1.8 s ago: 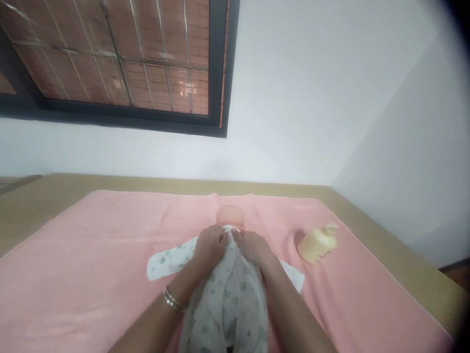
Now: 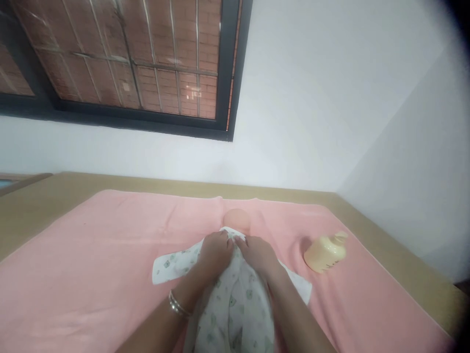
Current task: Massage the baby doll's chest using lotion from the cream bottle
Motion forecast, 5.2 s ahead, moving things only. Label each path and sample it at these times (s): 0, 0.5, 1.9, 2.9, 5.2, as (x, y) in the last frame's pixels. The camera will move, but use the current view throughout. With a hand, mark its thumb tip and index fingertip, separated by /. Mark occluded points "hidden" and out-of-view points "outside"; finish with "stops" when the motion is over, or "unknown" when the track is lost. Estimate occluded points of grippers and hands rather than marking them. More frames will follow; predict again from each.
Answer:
left hand: (229, 238)/(227, 245) (228, 238)/(229, 244) (230, 238)/(231, 243) (230, 240)/(230, 246) (223, 237)/(223, 234)

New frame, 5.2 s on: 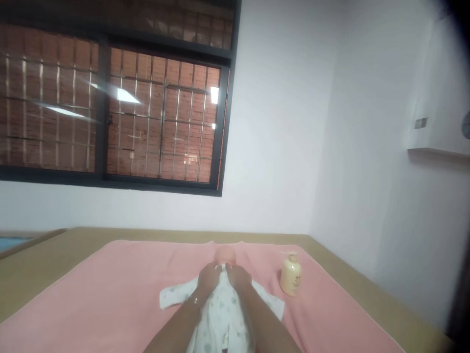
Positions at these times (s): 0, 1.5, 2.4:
baby doll in white patterned pajamas: (223, 306) (223, 295) (223, 300)

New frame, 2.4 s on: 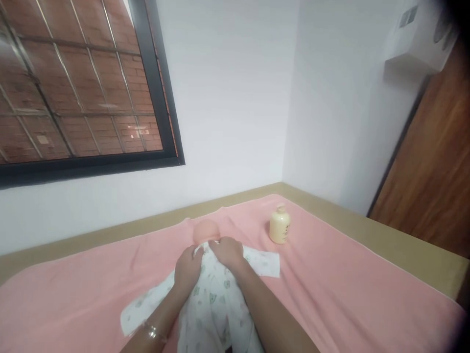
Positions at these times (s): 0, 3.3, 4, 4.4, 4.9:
baby doll in white patterned pajamas: (211, 287) (222, 294) (220, 291) stops

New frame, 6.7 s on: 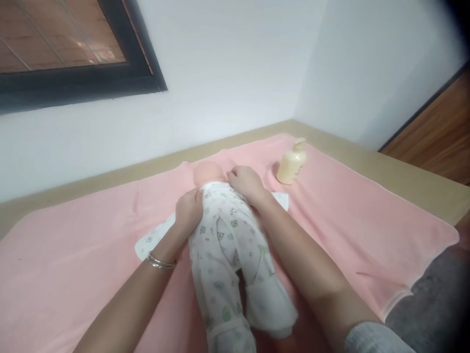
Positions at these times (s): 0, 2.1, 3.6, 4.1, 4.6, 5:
baby doll in white patterned pajamas: (224, 226) (219, 234) (220, 233) (219, 232) (226, 220) (231, 222)
right hand: (229, 173)/(230, 180) (197, 211)/(196, 185) (187, 214)/(193, 183) (196, 210)/(199, 192) unknown

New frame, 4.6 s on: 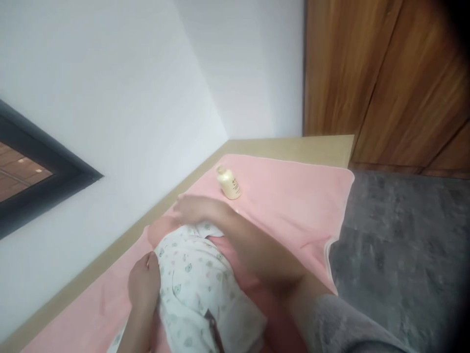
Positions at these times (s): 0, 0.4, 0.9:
left hand: (155, 259)/(157, 257) (199, 200)/(205, 195) (196, 175)/(211, 173)

